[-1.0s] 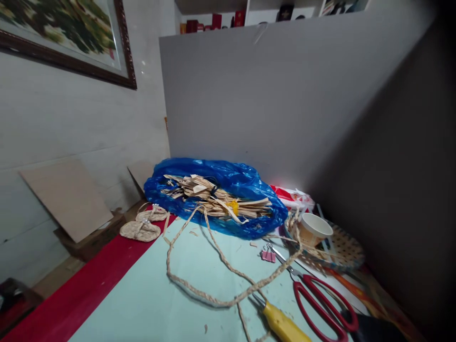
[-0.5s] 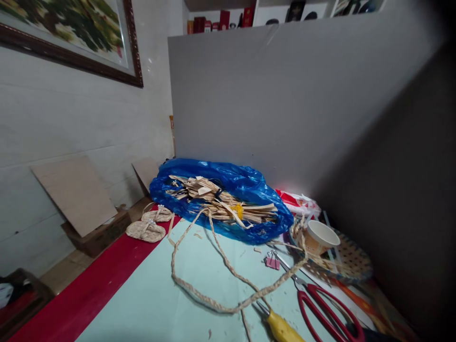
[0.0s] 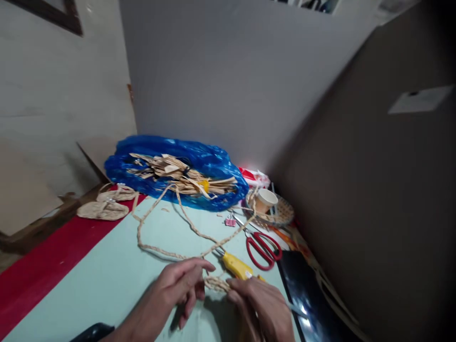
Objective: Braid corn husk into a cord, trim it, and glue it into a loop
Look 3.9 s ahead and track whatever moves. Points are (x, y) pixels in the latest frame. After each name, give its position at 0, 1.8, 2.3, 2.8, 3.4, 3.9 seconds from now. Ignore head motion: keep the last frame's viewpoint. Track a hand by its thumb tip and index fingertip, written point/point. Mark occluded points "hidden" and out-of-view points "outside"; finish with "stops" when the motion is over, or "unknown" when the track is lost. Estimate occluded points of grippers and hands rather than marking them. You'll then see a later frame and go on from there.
short looped corn husk braid: (217, 284) (227, 302) (232, 304) (222, 324) (221, 329) (205, 300)
right hand: (236, 303)/(229, 298) (235, 306)/(231, 320) (240, 292)/(235, 295) (234, 294)/(229, 303) (242, 273)/(239, 292) (250, 272)/(261, 298)

